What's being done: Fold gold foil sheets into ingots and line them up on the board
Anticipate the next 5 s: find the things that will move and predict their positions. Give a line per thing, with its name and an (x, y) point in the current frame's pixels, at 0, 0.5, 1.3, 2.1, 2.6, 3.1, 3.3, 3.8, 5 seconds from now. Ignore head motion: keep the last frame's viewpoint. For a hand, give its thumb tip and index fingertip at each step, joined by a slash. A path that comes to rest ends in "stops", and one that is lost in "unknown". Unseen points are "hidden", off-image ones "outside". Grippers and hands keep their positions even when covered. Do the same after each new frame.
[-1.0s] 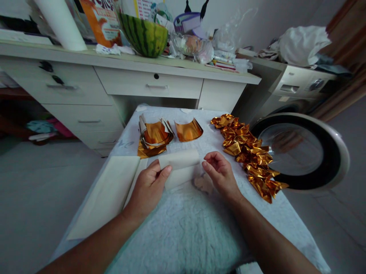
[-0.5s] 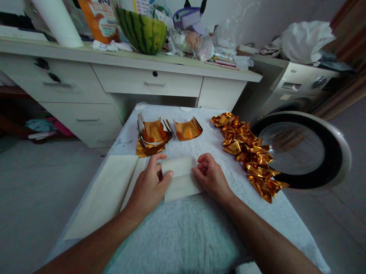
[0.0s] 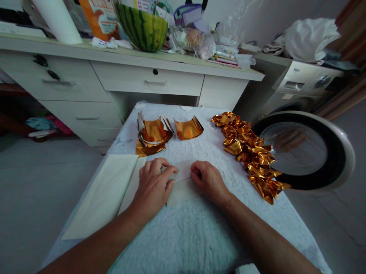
left hand: (170, 178)/(176, 172) (184, 194)/(188, 180) (183, 195)/(184, 182) (175, 178)/(177, 182) (174, 179)/(176, 183) (174, 178)/(177, 176) (174, 176)/(177, 164) (174, 177)/(176, 161) (181, 181)/(180, 179)
right hand: (194, 174)/(192, 174) (202, 177)/(192, 172) (195, 185)/(194, 191) (193, 178)/(195, 166) (193, 175)/(195, 172) (193, 173)/(195, 171) (192, 173)/(194, 169) (193, 174)/(194, 175) (195, 174)/(198, 177)

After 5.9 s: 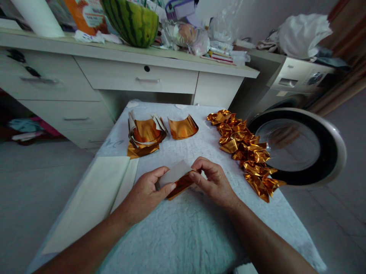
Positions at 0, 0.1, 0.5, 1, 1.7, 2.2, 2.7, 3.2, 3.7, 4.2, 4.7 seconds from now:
left hand: (176, 185)/(176, 182) (177, 186)/(177, 182) (176, 185)/(177, 182) (176, 185)/(177, 183) (175, 184)/(177, 174) (172, 182)/(176, 168) (181, 189)/(188, 184) (179, 189)/(186, 190) (170, 198)/(185, 188) (151, 215)/(173, 203) (153, 214)/(172, 203)
right hand: (190, 173)/(194, 178) (190, 173)/(194, 178) (189, 173)/(192, 178) (189, 174)/(192, 179) (190, 171)/(189, 175) (187, 171)/(187, 175) (188, 171)/(188, 173) (188, 170)/(185, 172) (188, 175)/(183, 176) (174, 189)/(184, 177) (179, 186)/(184, 175)

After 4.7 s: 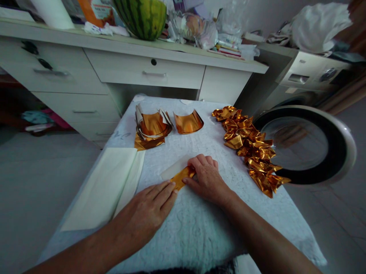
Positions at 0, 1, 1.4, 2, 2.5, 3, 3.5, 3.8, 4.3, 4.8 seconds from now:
gold foil sheet with white backing: (179, 174) (182, 172) (181, 172) (185, 172) (184, 157) (183, 162) (182, 168) (185, 165) stops
left hand: (159, 203)/(177, 194) (168, 198)/(177, 197) (178, 189)/(177, 196) (178, 184)/(178, 189) (173, 162)/(174, 159) (169, 161)/(171, 163) (168, 163)/(165, 159) (172, 166)/(173, 159) (181, 182)/(188, 172) (181, 181)/(186, 167)
right hand: (184, 179)/(188, 168) (201, 165)/(197, 159) (191, 166)/(193, 162) (196, 170)/(198, 171) (195, 163)/(192, 156) (193, 170)/(196, 158) (189, 174)/(190, 166) (190, 171)/(194, 163) (194, 171)/(193, 156) (192, 174)/(187, 175)

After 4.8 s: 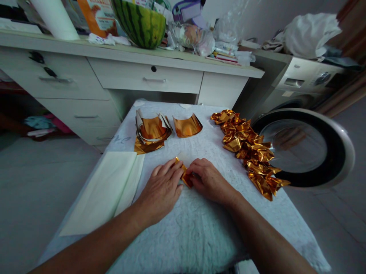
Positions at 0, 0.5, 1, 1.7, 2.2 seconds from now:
left hand: (180, 184)/(185, 171) (182, 187)/(184, 178) (181, 180)/(184, 184) (185, 178)/(186, 180) (184, 179)/(184, 181)
right hand: (192, 177)/(186, 178) (192, 189)/(191, 182) (192, 190)/(191, 183) (194, 181)/(193, 180) (194, 180)/(193, 180)

